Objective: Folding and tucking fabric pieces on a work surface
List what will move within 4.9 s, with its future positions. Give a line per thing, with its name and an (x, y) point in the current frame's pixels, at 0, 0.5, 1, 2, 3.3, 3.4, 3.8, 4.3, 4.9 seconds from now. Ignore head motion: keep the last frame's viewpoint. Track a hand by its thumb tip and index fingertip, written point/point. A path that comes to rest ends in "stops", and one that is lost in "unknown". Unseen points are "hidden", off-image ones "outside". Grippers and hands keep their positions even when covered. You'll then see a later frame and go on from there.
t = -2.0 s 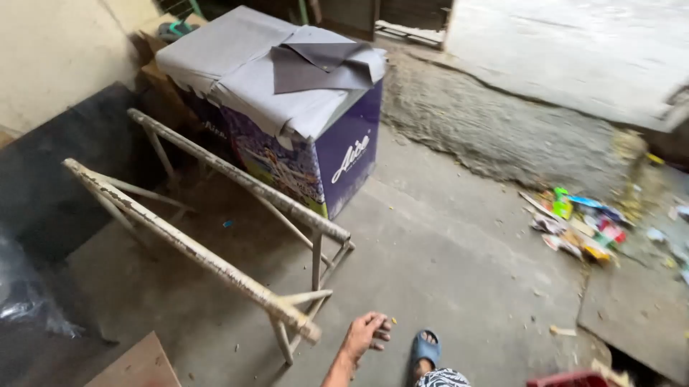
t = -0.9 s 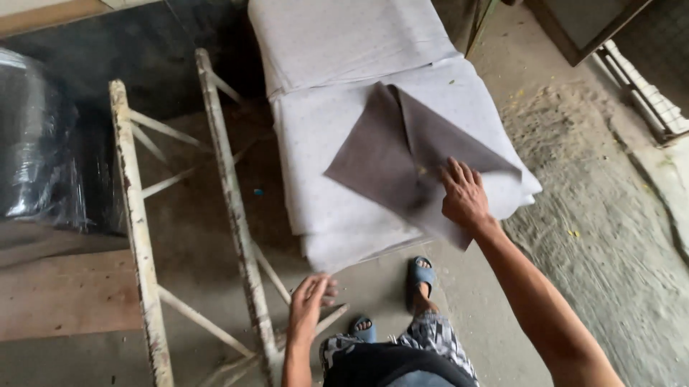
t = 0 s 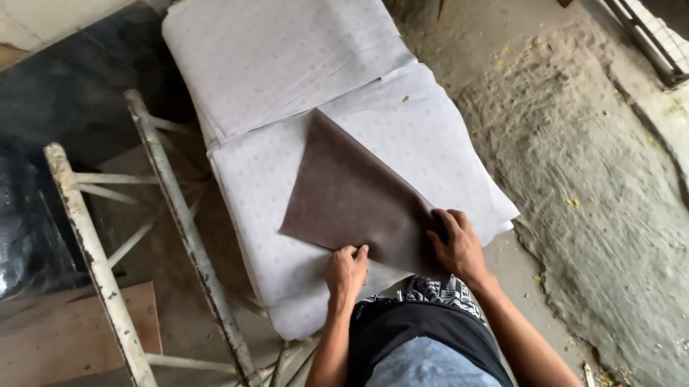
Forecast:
grey patterned fabric sheets with brown reverse: (350, 193) (356, 200) (354, 198) (352, 197) (382, 195) (381, 192) (381, 193) (391, 189) (391, 188)
left hand: (369, 251)/(368, 262) (276, 258)/(251, 262) (272, 257)/(252, 266) (269, 258)/(247, 265) (480, 229)/(472, 223) (470, 224)/(463, 233) (467, 225)/(470, 223) (470, 230)/(473, 221) (477, 237)/(466, 221)
right hand: (431, 234)/(436, 212) (424, 270)/(422, 232) (412, 268)/(403, 234) (486, 187)/(494, 195) (504, 217)/(479, 211) (485, 232)/(477, 216) (473, 254)/(484, 218) (484, 236)/(488, 224) (480, 236)/(471, 221)

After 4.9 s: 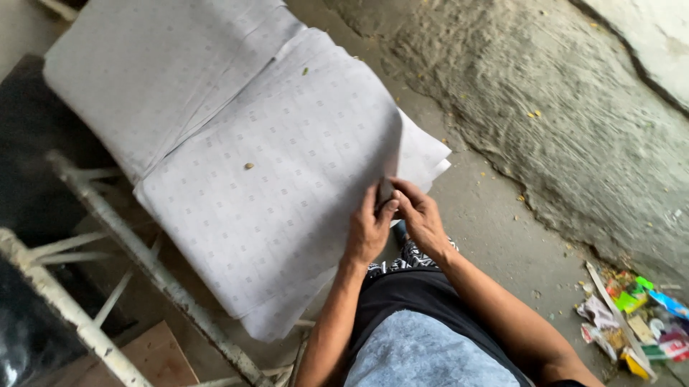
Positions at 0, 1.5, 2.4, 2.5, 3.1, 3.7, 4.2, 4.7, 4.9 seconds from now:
grey patterned fabric sheets with brown reverse: (278, 181) (278, 182) (275, 182) (278, 178) (276, 180) (273, 186) (316, 126) (279, 182) (280, 188)
left hand: (389, 198)/(380, 184) (358, 179)/(360, 172) (336, 187)/(341, 195) (312, 187)/(317, 188) (362, 180)/(363, 173) (355, 191)/(358, 189) (344, 177)/(344, 199) (360, 177)/(364, 168) (377, 181)/(383, 172)
right hand: (396, 193)/(387, 180) (419, 193)/(432, 208) (421, 165)/(416, 170) (428, 174)/(429, 164) (423, 187)/(427, 182) (430, 199)/(434, 186) (430, 186)/(435, 203) (409, 182)/(420, 201) (388, 180)/(399, 198)

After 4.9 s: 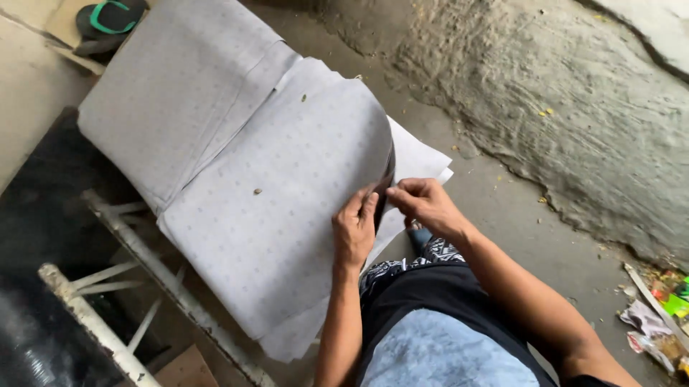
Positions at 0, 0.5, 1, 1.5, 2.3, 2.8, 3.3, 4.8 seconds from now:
grey patterned fabric sheets with brown reverse: (280, 204) (305, 163) (273, 192) (272, 195) (282, 196) (279, 195) (276, 196) (288, 150)
left hand: (372, 192)/(378, 182) (375, 199)/(370, 200) (333, 196)/(333, 200) (336, 200)/(336, 201) (376, 197)/(373, 190) (354, 198)/(349, 192) (349, 197)/(343, 194) (323, 180)/(306, 189)
right hand: (385, 190)/(398, 207) (378, 186)/(389, 199) (441, 188)/(437, 186) (423, 210)/(427, 204) (404, 197)/(413, 212) (425, 173)/(421, 173) (417, 194)/(426, 191) (444, 194)/(443, 207)

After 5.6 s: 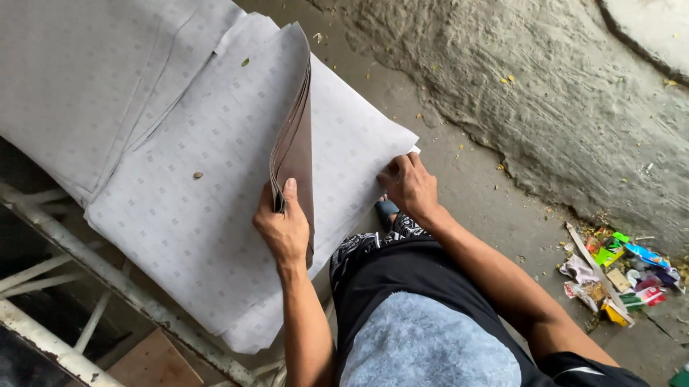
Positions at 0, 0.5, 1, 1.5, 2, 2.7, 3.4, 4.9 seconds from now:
left hand: (289, 181)/(287, 185) (296, 178)/(293, 182) (330, 182)/(325, 165) (302, 170)/(295, 166) (303, 169)/(297, 169) (314, 176)/(306, 169) (304, 175)/(300, 171) (302, 170)/(295, 164)
right hand: (380, 178)/(393, 167) (381, 177)/(388, 171) (355, 162)/(368, 180) (391, 155)/(389, 154) (388, 179)/(401, 180) (388, 151)/(390, 154) (395, 167)/(396, 159) (388, 173)/(399, 164)

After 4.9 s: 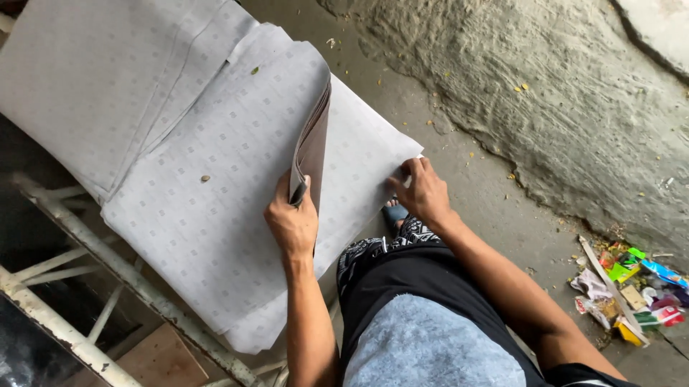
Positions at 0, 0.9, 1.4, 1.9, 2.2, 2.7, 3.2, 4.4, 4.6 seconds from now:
grey patterned fabric sheets with brown reverse: (226, 188) (240, 188) (230, 189) (238, 187) stops
left hand: (305, 177)/(298, 170) (351, 186)/(339, 168) (301, 177)/(293, 176) (341, 174)/(333, 168) (358, 171)/(346, 163) (329, 168)/(320, 165) (358, 176)/(348, 160) (339, 167)/(328, 162) (365, 167)/(341, 155)
right hand: (391, 180)/(403, 171) (352, 168)/(353, 181) (408, 158)/(415, 144) (374, 150)/(379, 165) (349, 142)/(354, 156) (405, 154)/(411, 148) (374, 141)/(384, 159) (378, 144)/(387, 159) (353, 144)/(366, 158)

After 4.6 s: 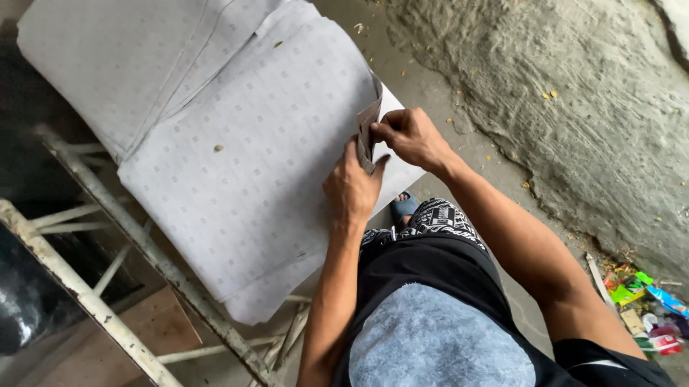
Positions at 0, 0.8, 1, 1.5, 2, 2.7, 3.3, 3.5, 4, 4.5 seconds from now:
grey patterned fabric sheets with brown reverse: (253, 159) (252, 158) (251, 159) (252, 160) (251, 160) (250, 157) (250, 157) (251, 157) (233, 159) (248, 160)
left hand: (381, 155)/(358, 140) (356, 143)/(343, 143) (363, 147)/(350, 146) (365, 143)/(356, 140) (363, 143)/(351, 138) (355, 151)/(348, 137) (343, 149)/(334, 135) (338, 149)/(333, 134) (303, 149)/(290, 124) (347, 148)/(335, 133)
right hand: (372, 129)/(383, 146) (408, 155)/(416, 156) (392, 140)/(400, 156) (402, 138)/(404, 147) (393, 164)/(403, 170) (404, 115)/(401, 129) (397, 136)/(406, 144) (378, 128)/(382, 142) (387, 143)/(394, 159) (369, 129)/(372, 144)

